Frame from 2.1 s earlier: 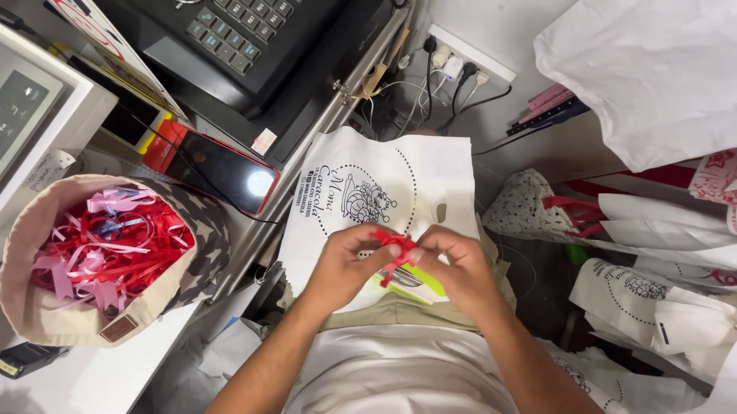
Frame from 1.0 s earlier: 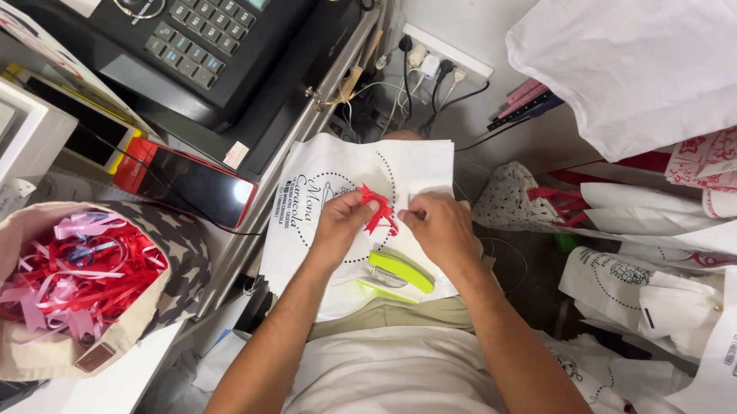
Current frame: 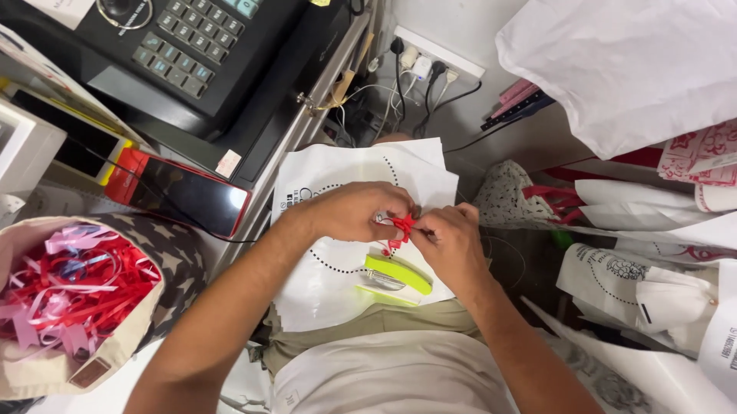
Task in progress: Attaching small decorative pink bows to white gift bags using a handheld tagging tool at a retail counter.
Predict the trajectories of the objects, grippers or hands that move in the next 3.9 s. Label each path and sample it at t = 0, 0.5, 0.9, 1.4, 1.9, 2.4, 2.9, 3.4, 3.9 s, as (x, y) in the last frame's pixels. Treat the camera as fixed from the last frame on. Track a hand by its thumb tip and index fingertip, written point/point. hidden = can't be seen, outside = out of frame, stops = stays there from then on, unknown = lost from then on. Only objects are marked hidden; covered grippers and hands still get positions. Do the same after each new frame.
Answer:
green stapler: (395, 279) (395, 279) (395, 279) (395, 279) (394, 274) (409, 293) (436, 246) (433, 254) (439, 236)
red ribbon bow: (402, 227) (394, 232) (391, 242) (386, 248) (383, 235) (374, 239) (369, 245) (376, 249) (388, 248)
white printed gift bag: (359, 244) (363, 243) (361, 241) (362, 241) (358, 240) (360, 244) (357, 243) (357, 237) (350, 221)
left hand: (403, 239)/(398, 232) (396, 241)/(397, 236) (386, 246)/(388, 241) (385, 253)/(389, 251) (388, 242)/(391, 239) (379, 245)/(383, 245) (374, 253)/(381, 249) (381, 256)/(386, 254) (392, 255)/(388, 253)
right hand: (410, 230)/(418, 232) (406, 233)/(410, 233) (409, 237)/(416, 239) (401, 249)/(403, 246) (392, 281)/(410, 254) (421, 308)/(418, 275) (452, 247)/(441, 238) (447, 257)/(436, 246) (444, 254)/(444, 223)

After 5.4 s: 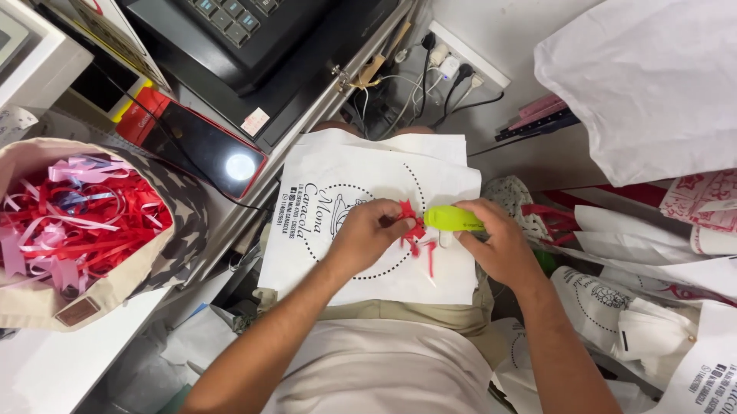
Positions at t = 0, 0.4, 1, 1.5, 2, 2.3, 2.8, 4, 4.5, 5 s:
green stapler: (456, 220) (455, 221) (452, 222) (453, 228) (449, 231) (444, 230) (444, 232) (434, 324) (444, 308) (444, 308)
red ribbon bow: (411, 227) (414, 222) (419, 233) (424, 241) (426, 244) (421, 242) (412, 243) (371, 236) (415, 216) (553, 377)
white printed gift bag: (366, 224) (370, 218) (368, 228) (370, 227) (372, 229) (373, 227) (376, 230) (348, 232) (424, 220) outside
left hand: (412, 225)/(407, 224) (416, 219)/(405, 215) (418, 220)/(429, 219) (422, 232)/(424, 228) (423, 240)/(429, 226) (431, 231)/(430, 228) (425, 228)/(416, 229) (337, 296)/(341, 270) (412, 301)/(427, 274) (674, 366)/outside
right hand: (460, 234)/(455, 207) (459, 235)/(456, 209) (457, 233)/(455, 210) (458, 240)/(456, 219) (445, 225)/(444, 230) (440, 226)/(435, 225) (440, 230)/(440, 221) (438, 338)/(426, 304) (478, 283)/(448, 265) outside

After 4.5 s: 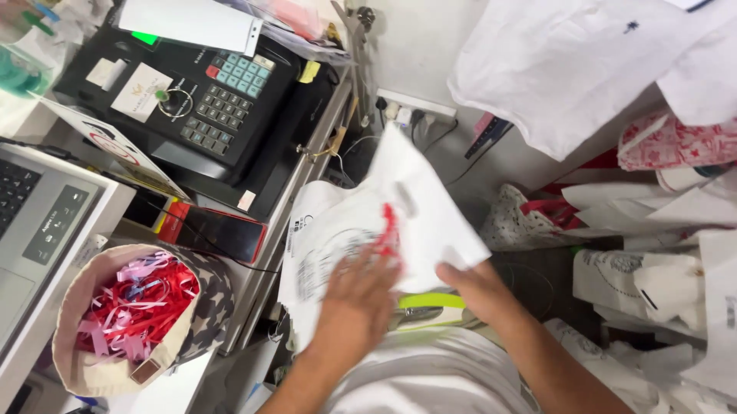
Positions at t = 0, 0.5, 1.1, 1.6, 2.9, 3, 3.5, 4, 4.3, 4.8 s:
red ribbon bow: (388, 233) (501, 313) outside hidden hidden hidden hidden hidden hidden hidden
white printed gift bag: (386, 230) (573, 324) outside hidden hidden hidden hidden hidden hidden hidden
white printed gift bag: (311, 219) (311, 219) (311, 219) (311, 219) (363, 250) (364, 253) (340, 249) stops
pink ribbon bow: hidden hidden hidden hidden hidden hidden hidden (133, 327) (87, 326) (320, 282)
left hand: (394, 298)/(398, 271) (542, 257)/(568, 172) outside outside (381, 301)/(355, 268) (380, 298)/(359, 266) (149, 293)/(153, 282) (95, 314)/(100, 313) (57, 345)/(61, 346) (299, 276)/(310, 278)
right hand: (444, 267)/(426, 265) (646, 384)/(656, 378) outside unknown

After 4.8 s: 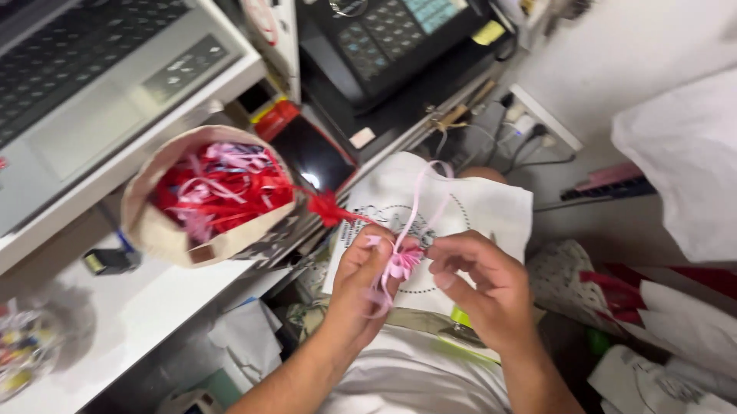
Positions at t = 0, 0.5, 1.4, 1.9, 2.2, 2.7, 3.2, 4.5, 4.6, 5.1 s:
pink ribbon bow: (402, 260) (462, 297) (495, 290) (482, 280) (484, 283) (479, 299) (474, 267) (465, 289) (454, 275) (471, 298)
red ribbon bow: (327, 208) (365, 214) (373, 184) (365, 198) (297, 223) (192, 172) stops
left hand: (387, 244)/(391, 250) (446, 284)/(449, 273) (373, 200)/(376, 192) (366, 227)/(367, 209) (287, 268)/(294, 239) (448, 290)/(456, 252) (455, 254)/(462, 272) (450, 279)/(438, 290) (453, 280)/(440, 292) (460, 286)/(462, 303)
right hand: (438, 272)/(439, 246) (467, 306)/(461, 291) (498, 301)/(498, 288) (484, 293)/(484, 286) (487, 298)/(490, 292) (494, 293)/(483, 294) (504, 280)/(487, 256) (494, 316)/(494, 310) (474, 331)/(481, 286) (483, 301)/(479, 298)

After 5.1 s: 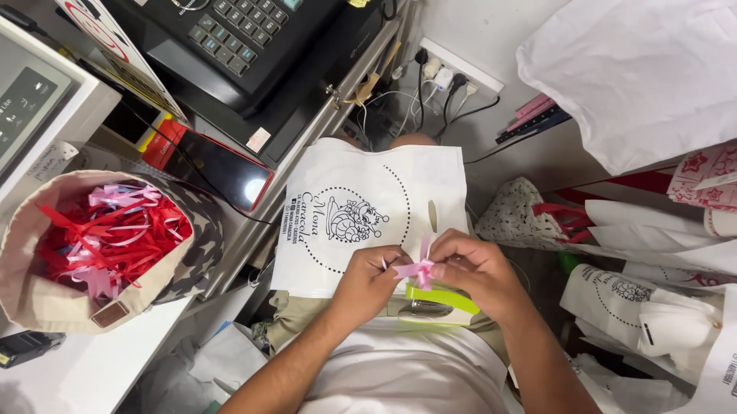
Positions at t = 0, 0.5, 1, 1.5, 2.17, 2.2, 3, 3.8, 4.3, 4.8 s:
pink ribbon bow: (420, 270) (414, 243) (434, 270) (420, 226) (416, 215) (414, 214) (397, 216) (408, 184) (408, 182) (387, 212)
left hand: (407, 261)/(412, 278) (412, 257)/(419, 249) (396, 250)/(388, 276) (350, 228)/(337, 220) (411, 218)/(415, 213) (410, 216)/(415, 211) (396, 219)/(395, 215) (402, 185)/(403, 182) (399, 184)/(404, 179) (383, 211)/(389, 206)
right hand: (432, 270)/(429, 267) (425, 254)/(429, 252) (440, 279)/(444, 280) (426, 232)/(423, 222) (419, 205)/(416, 204) (422, 202)/(421, 200) (430, 210)/(429, 208) (441, 203)/(442, 203) (438, 207)/(444, 195) (455, 182)/(440, 176)

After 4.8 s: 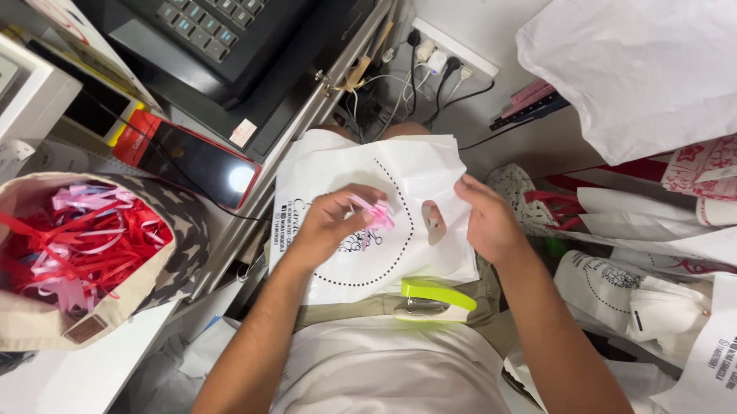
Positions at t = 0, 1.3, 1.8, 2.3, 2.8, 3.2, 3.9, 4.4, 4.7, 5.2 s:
green stapler: (435, 300) (435, 300) (441, 319) (469, 228) (457, 222) (446, 226) (449, 227) (447, 228) (442, 228) (435, 235)
white printed gift bag: (374, 221) (362, 223) (361, 228) (354, 224) (357, 228) (364, 235) (371, 241) (369, 238) (370, 240) (370, 244)
pink ribbon bow: (378, 215) (406, 221) (407, 252) (407, 259) (411, 263) (416, 269) (405, 230) (411, 240) (406, 230) (403, 240)
left hand: (374, 214)/(381, 209) (402, 220)/(403, 220) (403, 251)/(414, 243) (401, 267)/(402, 261) (408, 268)/(403, 263) (414, 274)/(413, 268) (404, 230)/(400, 236) (409, 229)/(415, 224) (412, 239)/(414, 227) (414, 247)/(413, 233)
right hand: (448, 181)/(432, 174) (451, 291)/(456, 261) (456, 338)/(451, 305) (483, 242)/(476, 217) (469, 238)/(460, 211) (453, 243)/(449, 214) (457, 239)/(449, 213) (456, 238)/(447, 214) (451, 241)/(443, 216) (431, 238)/(430, 233)

